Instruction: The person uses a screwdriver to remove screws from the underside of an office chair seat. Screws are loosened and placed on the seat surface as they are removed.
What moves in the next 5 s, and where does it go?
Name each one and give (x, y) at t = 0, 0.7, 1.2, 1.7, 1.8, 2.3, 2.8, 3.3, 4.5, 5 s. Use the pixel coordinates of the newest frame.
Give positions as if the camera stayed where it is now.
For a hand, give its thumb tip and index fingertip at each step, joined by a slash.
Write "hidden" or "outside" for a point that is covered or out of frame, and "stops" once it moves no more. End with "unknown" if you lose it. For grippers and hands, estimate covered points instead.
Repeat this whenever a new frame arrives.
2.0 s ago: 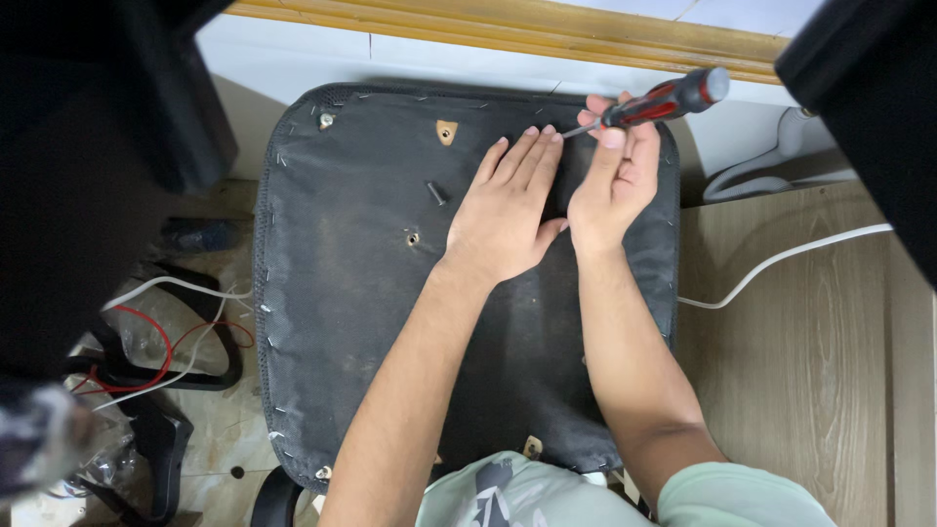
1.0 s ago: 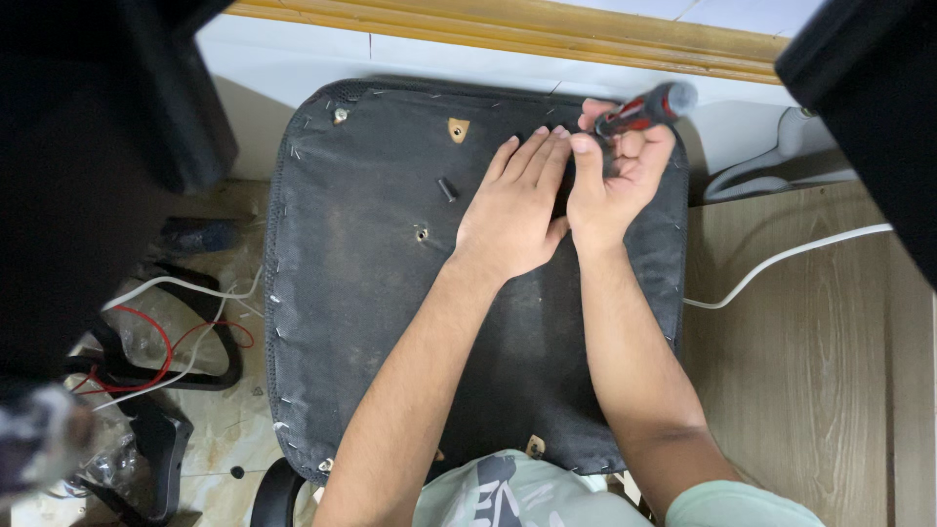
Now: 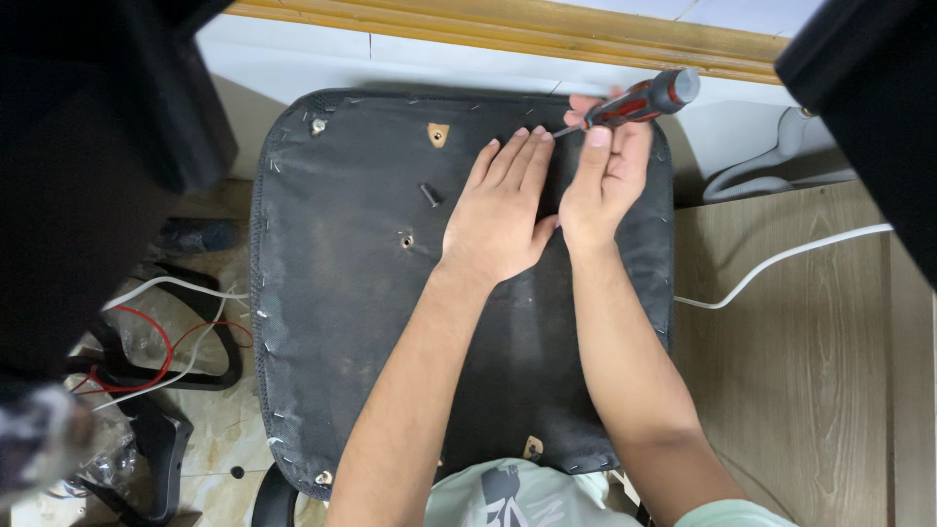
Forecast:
red and black screwdriver: (634, 104) (627, 125) (644, 118) (638, 115) (628, 120) (627, 128) (634, 118) (633, 123) (646, 129) (627, 134)
left hand: (554, 222)/(545, 136) (553, 225)/(547, 143) (547, 173)/(552, 123) (571, 136)/(567, 132) (570, 137)/(567, 126) (569, 142)/(565, 139) (576, 136)/(562, 138) (570, 145)/(568, 138) (577, 144)/(574, 137) (571, 147)/(568, 142)
right hand: (598, 128)/(614, 95) (578, 136)/(618, 124) (598, 138)/(602, 108) (584, 133)/(603, 99) (575, 134)/(595, 98) (582, 136)/(597, 101) (583, 133)/(613, 105) (583, 145)/(603, 115) (596, 141)/(621, 122) (584, 145)/(607, 127)

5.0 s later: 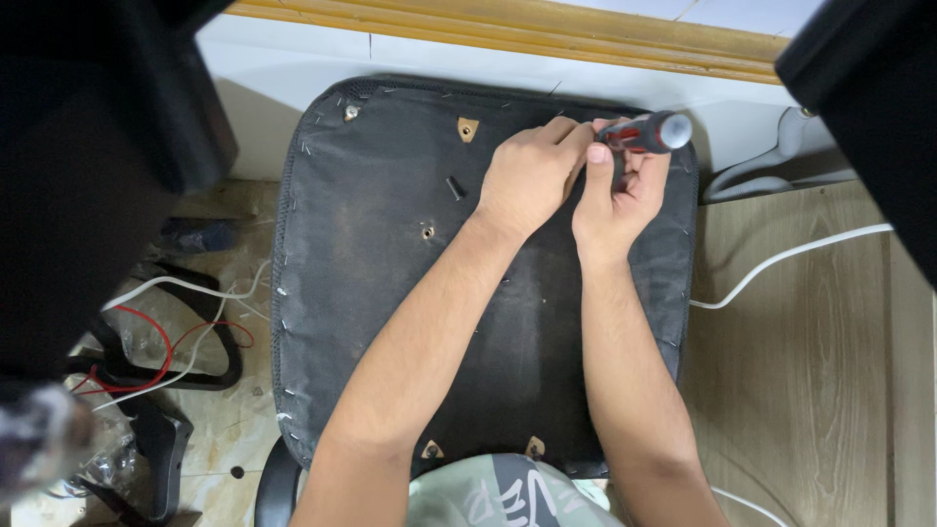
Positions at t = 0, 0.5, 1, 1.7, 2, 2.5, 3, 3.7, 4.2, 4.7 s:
red and black screwdriver: (641, 135) (645, 154) (645, 167) (656, 134) (649, 159) (671, 176) (664, 181) (697, 154) (686, 196) (674, 181)
black office chair seat: (482, 284) (481, 296) (480, 295) (479, 300) (475, 318) (486, 313) stops
left hand: (584, 147)/(581, 142) (582, 168)/(587, 152) (579, 169)/(585, 154) (584, 197)/(583, 147) (576, 213)/(576, 166) (592, 218)/(588, 166) (592, 215)/(588, 163) (605, 176)/(612, 163) (606, 184)/(600, 177) (601, 179)/(604, 168)
right hand: (598, 145)/(621, 127) (603, 162)/(619, 141) (606, 169)/(625, 145) (614, 147)/(618, 128) (605, 168)/(610, 149) (625, 178)/(635, 154) (617, 183)/(626, 156) (649, 173)/(647, 145) (619, 174)/(650, 161) (621, 180)/(643, 157)

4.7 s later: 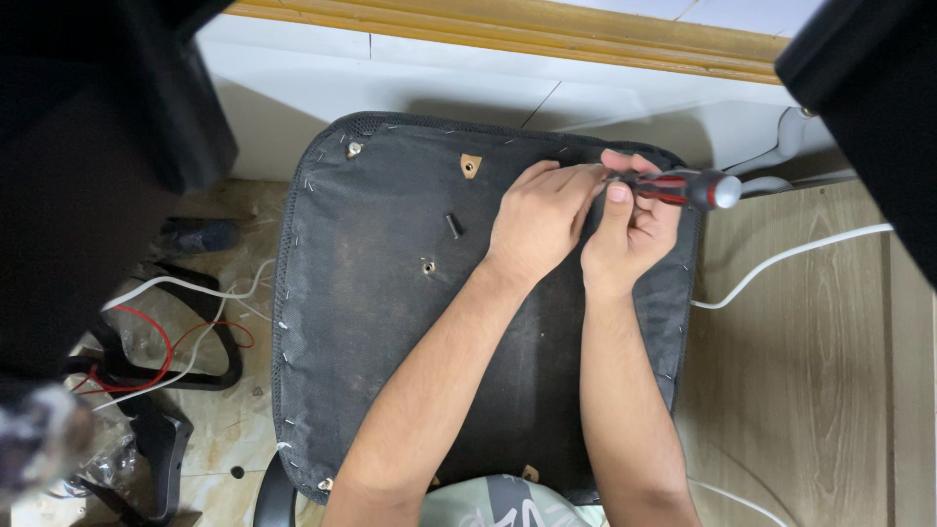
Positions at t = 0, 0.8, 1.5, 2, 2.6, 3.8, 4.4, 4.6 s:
red and black screwdriver: (671, 187) (668, 175) (656, 181) (645, 183) (672, 179) (673, 172) (671, 163) (678, 165)
right hand: (618, 186)/(639, 163) (609, 186)/(645, 158) (594, 191)/(640, 171) (589, 187)/(630, 168) (610, 180)/(644, 172) (617, 181)/(637, 148) (616, 182)/(646, 159) (622, 178)/(637, 171)

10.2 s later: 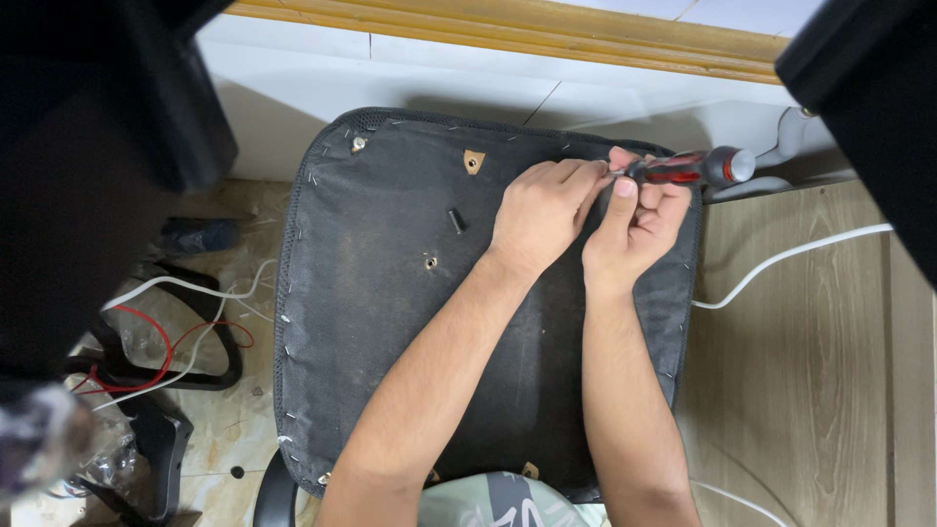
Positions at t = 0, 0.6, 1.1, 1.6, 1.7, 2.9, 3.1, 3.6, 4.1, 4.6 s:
red and black screwdriver: (682, 168) (666, 178) (678, 179) (668, 173) (665, 169) (668, 180) (674, 177) (682, 172) (687, 170) (673, 176)

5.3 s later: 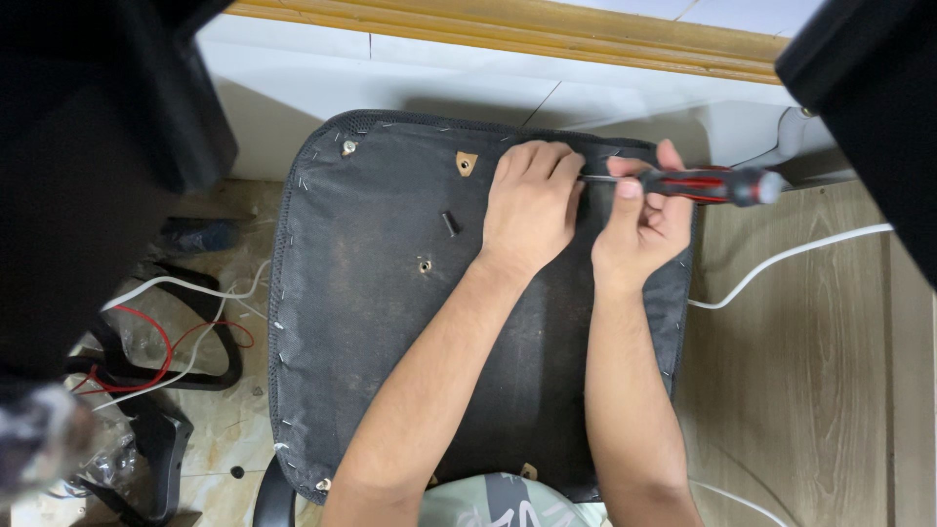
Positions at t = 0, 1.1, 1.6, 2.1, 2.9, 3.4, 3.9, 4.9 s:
red and black screwdriver: (697, 184) (716, 176) (717, 175) (730, 179) (711, 179) (712, 184) (703, 184) (622, 173)
black screw: hidden hidden hidden hidden hidden hidden (546, 176) (425, 416)
left hand: (577, 186)/(578, 161) (574, 173)/(556, 145) (571, 173)/(557, 144) (562, 175)/(556, 149) (566, 175)/(552, 148) (569, 177)/(557, 153) (560, 183)/(545, 172) (357, 173)/(342, 126)
right hand: (628, 179)/(664, 147) (665, 169)/(686, 145) (669, 169)/(685, 146) (685, 170)/(700, 150) (662, 171)/(675, 154) (662, 174)/(680, 155) (651, 180)/(670, 158) (578, 174)/(577, 148)

